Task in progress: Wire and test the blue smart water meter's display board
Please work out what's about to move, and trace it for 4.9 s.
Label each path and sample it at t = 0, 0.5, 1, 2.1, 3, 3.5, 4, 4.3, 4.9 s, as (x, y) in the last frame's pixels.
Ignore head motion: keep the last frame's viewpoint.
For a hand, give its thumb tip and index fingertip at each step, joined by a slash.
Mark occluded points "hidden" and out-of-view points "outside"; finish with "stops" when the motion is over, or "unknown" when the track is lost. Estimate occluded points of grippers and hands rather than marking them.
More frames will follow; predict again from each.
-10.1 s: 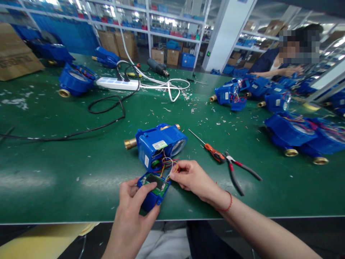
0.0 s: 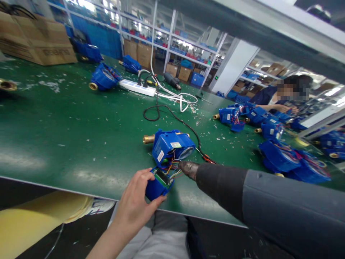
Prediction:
display board in blue housing: (159, 184) (159, 185) (158, 185) (168, 184) (164, 190) (165, 191) (164, 192) stops
gray heat gun: hidden (142, 72) hidden (108, 125) stops
left hand: (158, 191)/(154, 179) (157, 191)/(153, 177) (157, 192)/(153, 177) (169, 170)/(170, 168) (165, 177)/(169, 179) (165, 177)/(168, 180) (165, 177)/(167, 181) (167, 178)/(168, 182) (167, 177)/(170, 185)

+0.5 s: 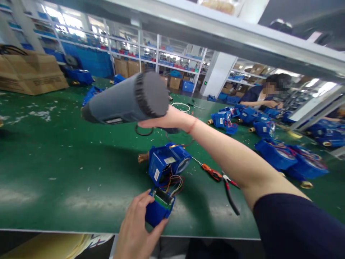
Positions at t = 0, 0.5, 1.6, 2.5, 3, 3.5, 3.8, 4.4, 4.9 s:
display board in blue housing: (160, 207) (159, 207) (169, 205) (167, 212) (167, 212) (167, 214) stops
gray heat gun: (129, 101) hidden (101, 152) stops
left hand: (159, 213)/(153, 199) (159, 215)/(153, 199) (168, 188)/(170, 185) (166, 196)/(171, 197) (166, 196)/(170, 199) (166, 196)/(168, 200) (168, 197)/(170, 201) (168, 196)/(172, 204) (168, 197)/(172, 203)

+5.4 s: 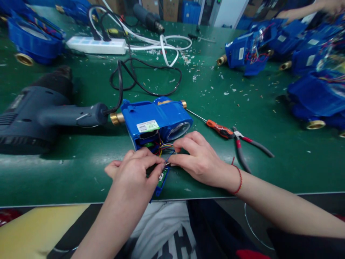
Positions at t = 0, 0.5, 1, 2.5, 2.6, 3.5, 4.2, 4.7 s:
display board in blue housing: (161, 180) (158, 184) (157, 185) (160, 185) (161, 183) (157, 186) stops
right hand: (174, 161)/(170, 161) (188, 139)/(188, 146) (177, 151)/(177, 159) (175, 156)/(174, 162) (193, 142)/(193, 147) (187, 152)/(185, 158) (191, 137)/(192, 143) (169, 161)/(173, 164)

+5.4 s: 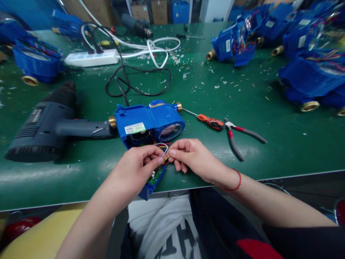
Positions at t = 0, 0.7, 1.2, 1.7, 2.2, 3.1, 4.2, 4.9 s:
left hand: (167, 158)/(167, 165) (162, 162)/(165, 164) (158, 160)/(163, 162) (158, 163)/(161, 156) (156, 164)/(160, 155) (163, 160)/(167, 162) (167, 161)/(165, 167) (165, 162)/(163, 158)
right hand: (166, 151)/(168, 159) (173, 154)/(170, 161) (168, 160)/(163, 159) (164, 162)/(163, 164) (165, 162)/(169, 166) (191, 132)/(188, 139) (165, 160)/(168, 164) (163, 163)/(167, 166)

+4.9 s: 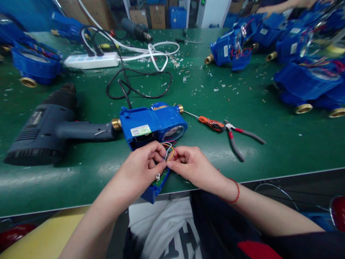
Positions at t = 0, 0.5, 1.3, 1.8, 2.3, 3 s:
right hand: (166, 164)/(170, 167) (169, 163)/(169, 166) (174, 164)/(172, 165) stops

